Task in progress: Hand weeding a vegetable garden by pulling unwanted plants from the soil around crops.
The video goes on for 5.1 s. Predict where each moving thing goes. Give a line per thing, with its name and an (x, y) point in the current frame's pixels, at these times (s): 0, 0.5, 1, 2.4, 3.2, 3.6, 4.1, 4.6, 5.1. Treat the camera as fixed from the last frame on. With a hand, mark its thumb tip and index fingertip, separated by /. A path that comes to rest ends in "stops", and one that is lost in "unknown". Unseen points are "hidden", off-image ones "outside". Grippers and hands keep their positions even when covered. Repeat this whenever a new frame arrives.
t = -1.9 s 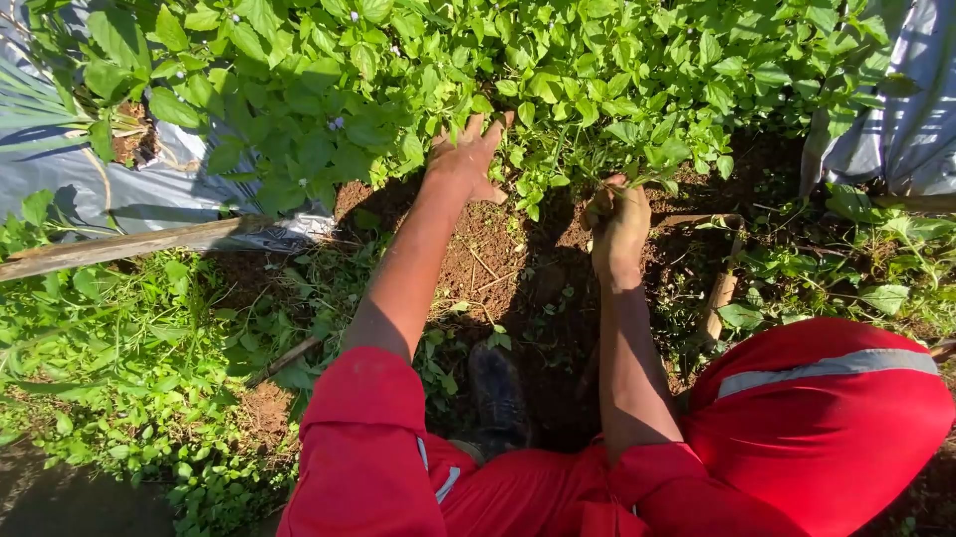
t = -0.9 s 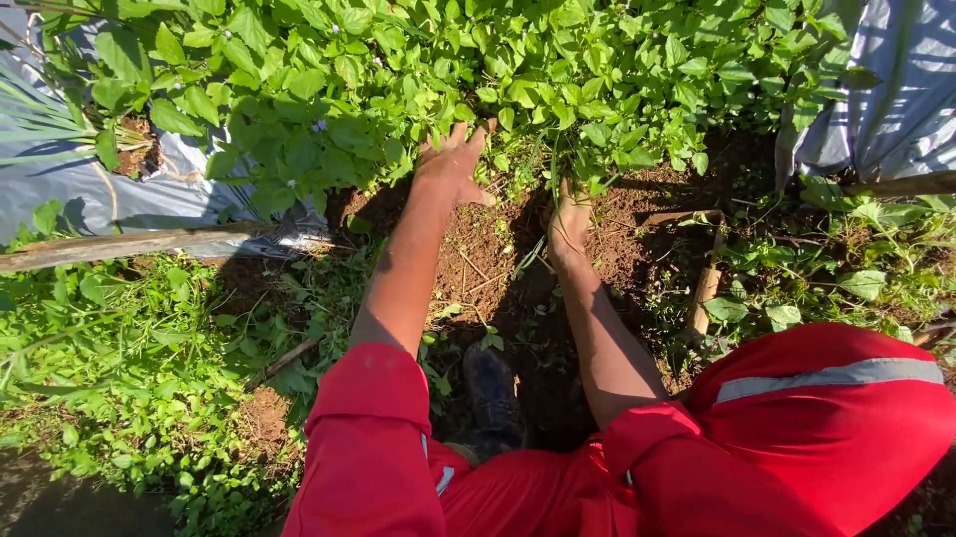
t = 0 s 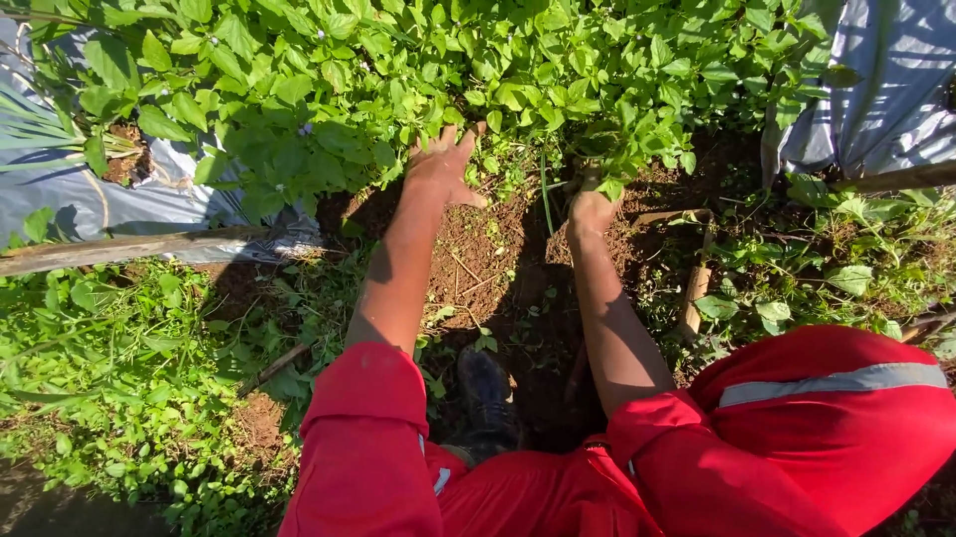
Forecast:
leafy green weed bunch: (606, 173) (575, 179) (550, 176) (610, 220) (421, 334) hidden hidden hidden hidden
left hand: (468, 197)/(475, 126) (463, 203)/(474, 128) (461, 203)/(471, 134) (464, 200)/(477, 124) (499, 193)/(474, 138) (447, 175)/(462, 132) (482, 225)/(457, 157) (486, 234)/(451, 198) (508, 216)/(461, 174)
right hand: (593, 178)/(584, 183) (556, 196)/(560, 190) (511, 207)/(546, 170) (586, 226)/(589, 241) (431, 364)/(429, 340) (565, 186)/(552, 132) (644, 176)/(643, 148) (636, 197)/(637, 183) (660, 207)/(661, 180)

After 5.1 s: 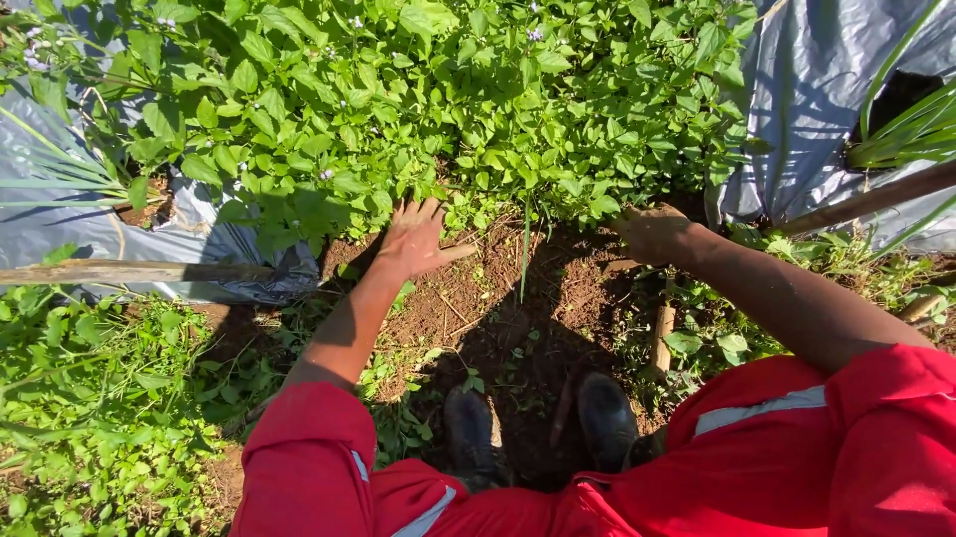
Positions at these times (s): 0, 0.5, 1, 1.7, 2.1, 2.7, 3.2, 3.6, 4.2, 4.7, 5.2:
small clump of weeds with soil: hidden (657, 239) (723, 257) (735, 255) (716, 226) hidden hidden hidden hidden hidden hidden
left hand: (482, 249)/(442, 217) (590, 242)/(582, 226) (646, 253)/(680, 209) (639, 186)/(645, 186) (614, 188)/(613, 181) (645, 149)/(636, 143) (666, 147)/(657, 157) (640, 179)/(633, 179) (633, 181)/(623, 188) (640, 192)/(629, 208) (661, 202)/(686, 179)
right hand: (619, 253)/(618, 231) (645, 253)/(654, 248) (734, 251)/(719, 250) (746, 242)/(719, 251) (715, 222)/(705, 220) (705, 174)/(710, 162) (699, 213)/(703, 207) (729, 303)/(734, 312) (657, 211)/(661, 220) (651, 180)/(636, 195) (671, 195)/(660, 196)

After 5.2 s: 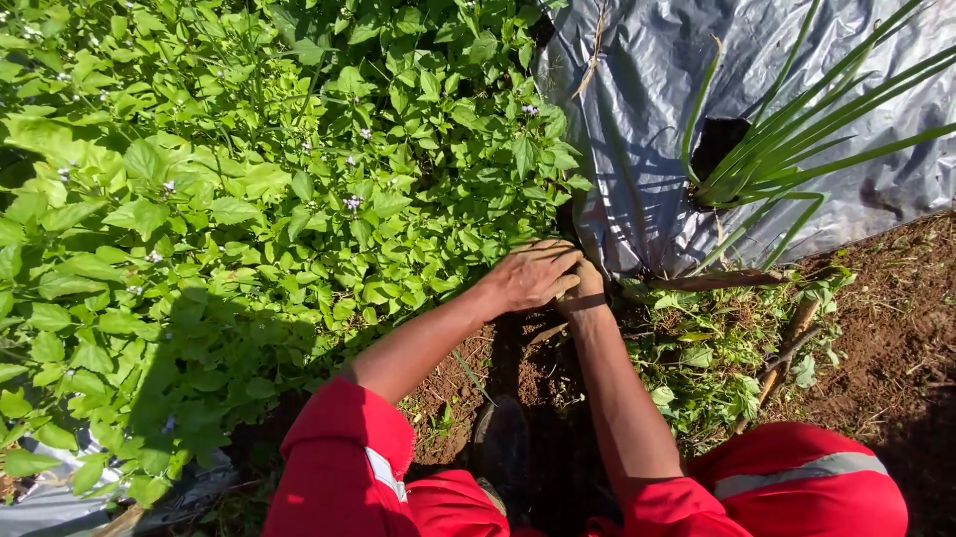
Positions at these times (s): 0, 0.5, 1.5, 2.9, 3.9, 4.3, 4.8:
small clump of weeds with soil: hidden (545, 308) (533, 249) (555, 298) hidden hidden hidden
left hand: (560, 278)/(574, 251) (483, 249)/(506, 246) (484, 269)/(484, 232) (470, 280)/(444, 278) (477, 268)/(452, 288) (485, 274)/(459, 269) (485, 292)/(492, 252)
right hand: (571, 255)/(562, 259) (547, 282)/(538, 288) (513, 245)/(518, 239) (526, 285)/(514, 299) (745, 306)/(756, 306) (541, 268)/(532, 270) (502, 286)/(508, 274)

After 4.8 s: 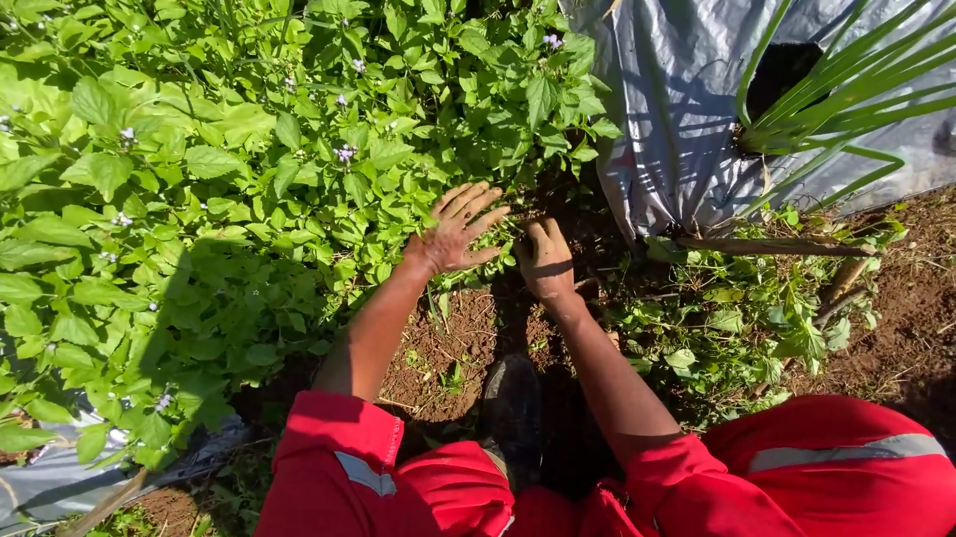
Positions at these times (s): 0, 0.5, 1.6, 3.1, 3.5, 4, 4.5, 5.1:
bunch of weeds and grass blades: hidden hidden hidden hidden (516, 257) (443, 281) (455, 344) (483, 305)
left hand: (501, 251)/(509, 207) (500, 246)/(506, 206) (470, 233)/(489, 226) (475, 222)/(468, 213) (536, 281)/(517, 239) (445, 290)/(463, 310) (461, 352)/(466, 369) (492, 308)/(500, 321)
right hand: (518, 243)/(524, 229) (562, 241)/(556, 232) (527, 251)/(543, 232) (538, 284)/(538, 293) (517, 265)/(504, 261) (557, 230)/(532, 249) (508, 231)/(504, 238) (533, 261)/(525, 270)

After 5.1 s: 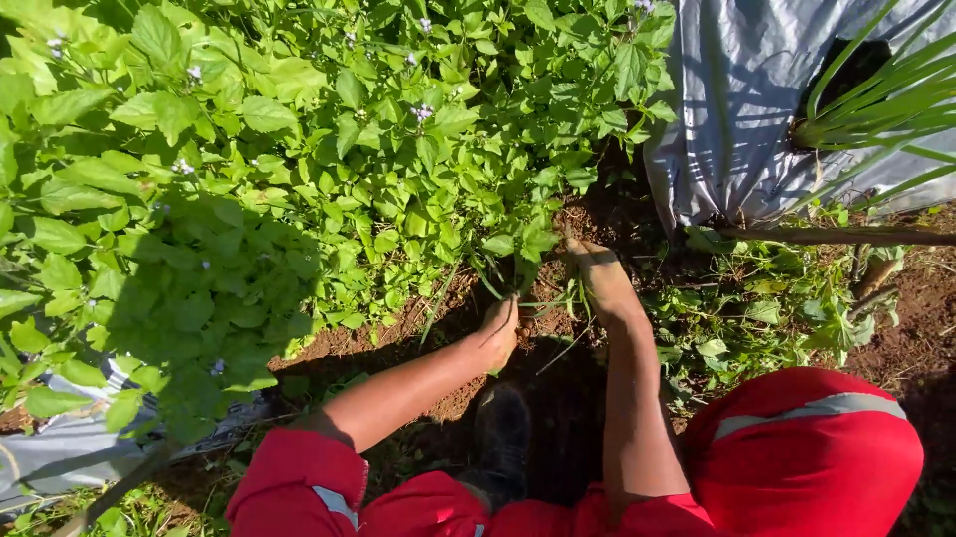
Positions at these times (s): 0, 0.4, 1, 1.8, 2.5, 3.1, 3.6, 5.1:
bunch of weeds and grass blades: (511, 292) (510, 294) (498, 337) (484, 331) (491, 330) (492, 343) (487, 330) (493, 336)
left hand: (521, 296)/(526, 309) (517, 301)/(522, 316) (505, 309)/(487, 318) (496, 307)/(496, 315) (497, 303)/(499, 312) (502, 300)/(481, 311) (487, 291)/(475, 308) (498, 297)/(494, 315)
right hand: (574, 249)/(563, 258) (583, 271)/(586, 292) (518, 350)/(509, 332) (523, 229)/(513, 254) (548, 326)/(552, 319) (493, 313)/(498, 318) (536, 202)/(522, 223) (524, 236)/(520, 253)

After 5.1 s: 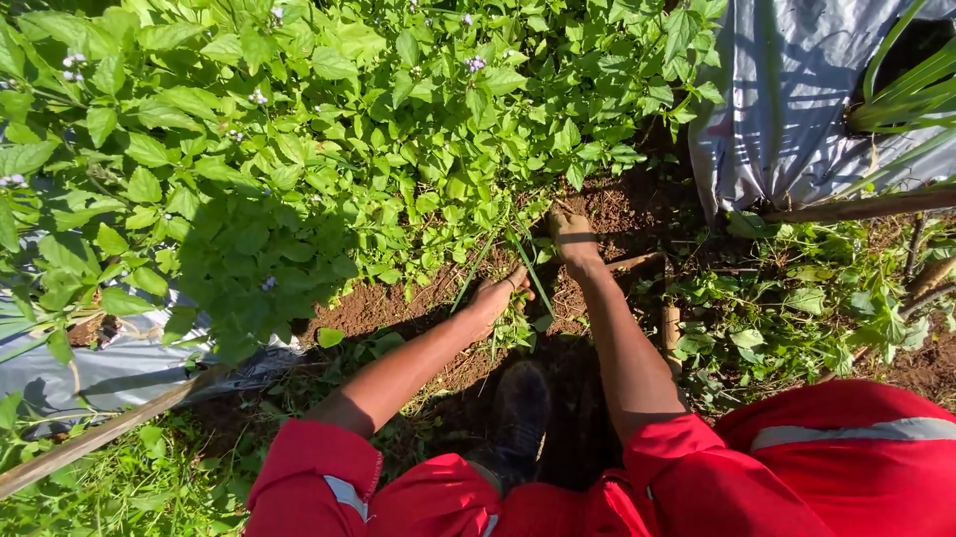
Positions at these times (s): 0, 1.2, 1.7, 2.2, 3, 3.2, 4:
bunch of weeds and grass blades: (515, 306) (513, 313) (510, 309) (510, 309) (514, 311) (512, 318) (520, 330)
left hand: (524, 267)/(518, 286) (521, 268)/(527, 287) (521, 268)/(526, 287) (526, 266)/(517, 287) (527, 272)/(510, 278) (518, 279)/(503, 288) (530, 312)/(502, 315)
right hand: (555, 215)/(549, 232) (588, 204)/(598, 201) (544, 207)/(544, 212) (516, 191)/(527, 188) (528, 304)/(532, 268) (536, 277)/(532, 256) (515, 242)/(502, 230)

